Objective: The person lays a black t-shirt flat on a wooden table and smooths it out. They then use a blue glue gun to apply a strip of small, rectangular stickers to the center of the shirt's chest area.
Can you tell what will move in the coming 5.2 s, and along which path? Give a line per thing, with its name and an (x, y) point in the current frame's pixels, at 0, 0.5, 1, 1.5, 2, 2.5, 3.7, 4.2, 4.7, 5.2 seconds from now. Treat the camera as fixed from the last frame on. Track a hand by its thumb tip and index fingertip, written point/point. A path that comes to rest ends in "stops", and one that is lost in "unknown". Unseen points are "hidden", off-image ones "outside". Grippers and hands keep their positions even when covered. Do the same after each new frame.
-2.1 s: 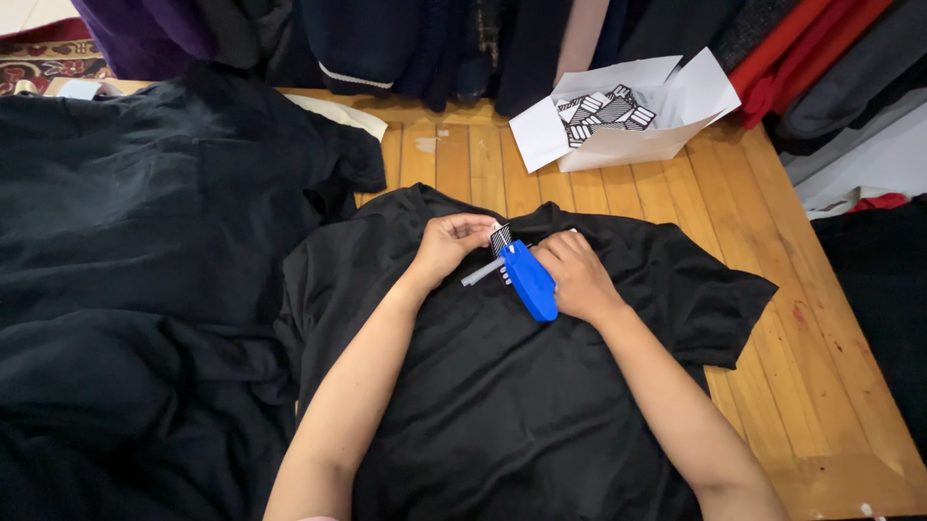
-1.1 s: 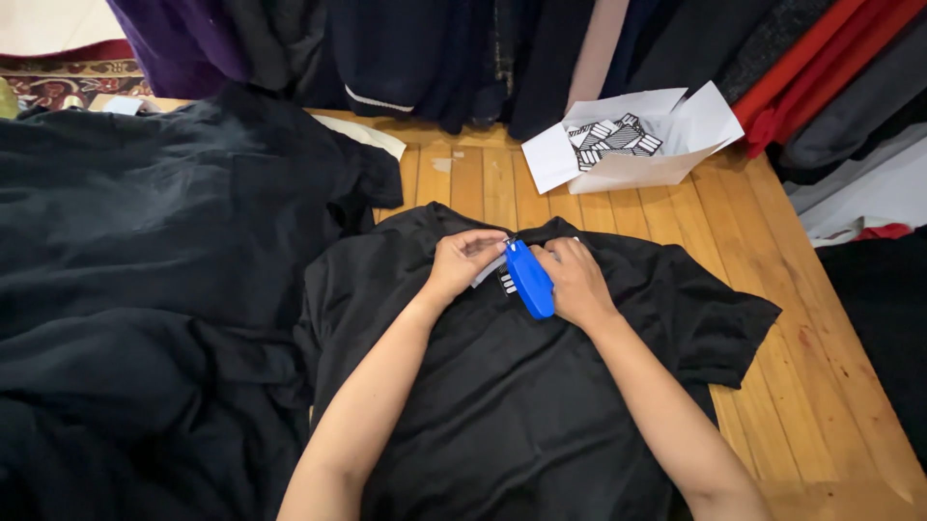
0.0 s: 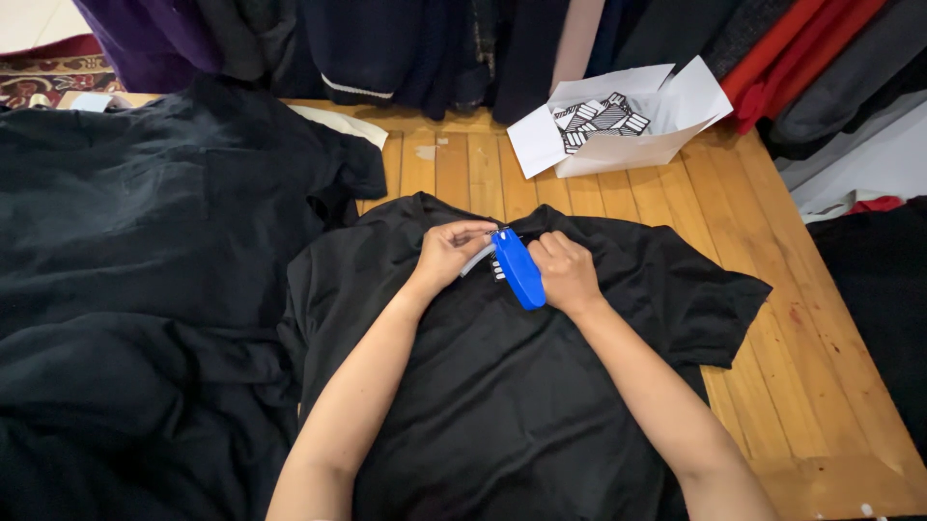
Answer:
blue tagging gun: (519, 269) (517, 269) (517, 271) (521, 276) (528, 279) (540, 256) (549, 241) (549, 239) (562, 228) (547, 232)
left hand: (492, 238)/(496, 220) (492, 234)/(491, 214) (489, 233)/(490, 217) (490, 234)/(493, 218) (477, 233)/(483, 202) (450, 227)/(440, 204) (489, 250)/(470, 207) (420, 232)/(410, 203) stops
right hand: (537, 251)/(537, 260) (529, 249)/(527, 245) (531, 254)/(526, 247) (532, 265)/(531, 256) (537, 265)/(535, 256) (554, 253)/(556, 239) (561, 244)/(566, 227) (561, 252)/(569, 226) (571, 255)/(582, 215) (558, 257)/(565, 214)

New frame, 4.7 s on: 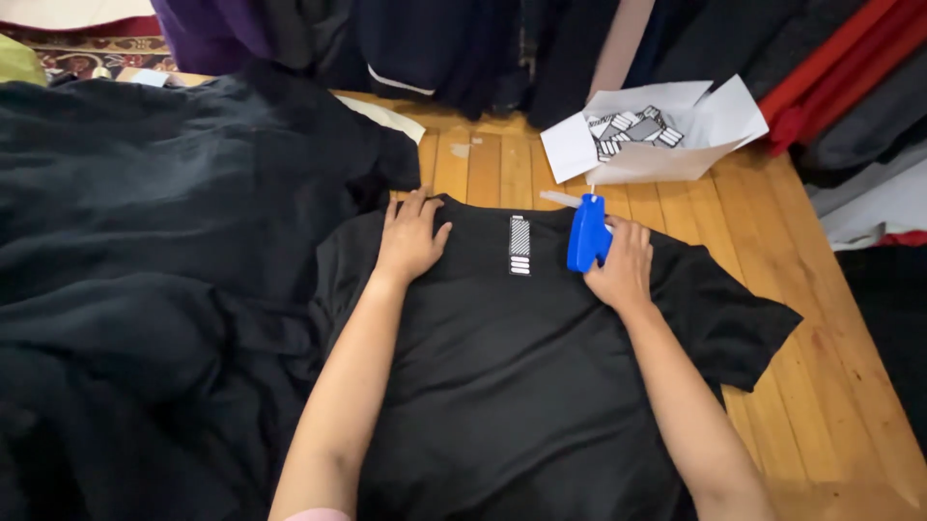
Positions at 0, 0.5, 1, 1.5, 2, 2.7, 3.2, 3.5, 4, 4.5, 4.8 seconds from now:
blue tagging gun: (588, 234) (573, 237) (570, 234) (570, 232) (560, 238) (525, 161) (571, 117) (560, 101) (608, 138) (612, 144) (616, 142)
left hand: (449, 224)/(440, 202) (447, 228)/(444, 205) (454, 230)/(448, 204) (455, 232)/(449, 206) (556, 228)/(543, 224) (505, 145)/(508, 152) (555, 115)/(545, 110) (545, 101)/(536, 95) (597, 137)/(584, 133) (594, 152)/(576, 143) (577, 172)/(567, 148)
right hand: (594, 262)/(609, 223) (582, 263)/(592, 220) (576, 257)/(591, 217) (576, 256)/(593, 218) (562, 260)/(584, 215) (661, 198)/(663, 187) (721, 132)/(726, 122) (716, 122)/(717, 112) (754, 129)/(758, 119) (748, 148)/(766, 117) (700, 190)/(718, 162)

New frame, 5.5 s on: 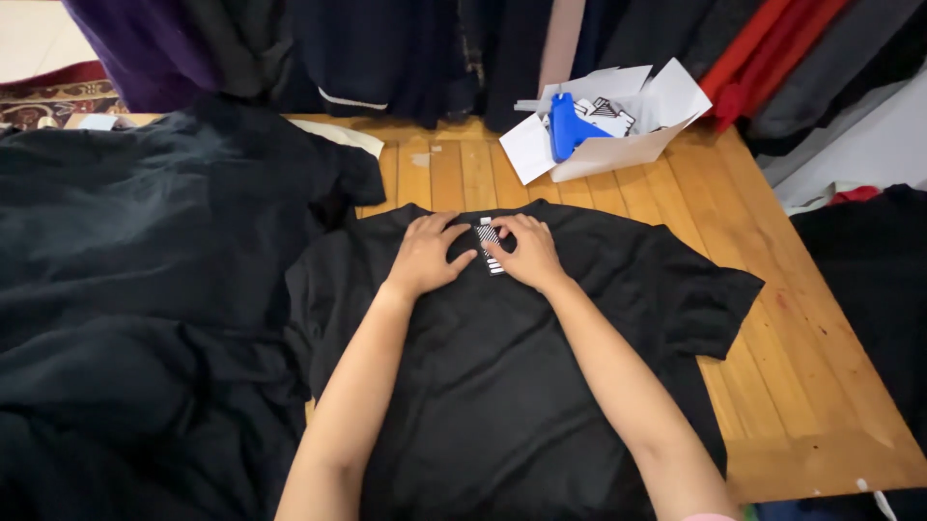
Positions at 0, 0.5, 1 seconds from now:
left hand: (472, 253)/(467, 229) (471, 253)/(469, 243) (404, 224)/(409, 209)
right hand: (485, 246)/(491, 226) (495, 243)/(488, 235) (550, 221)/(548, 210)

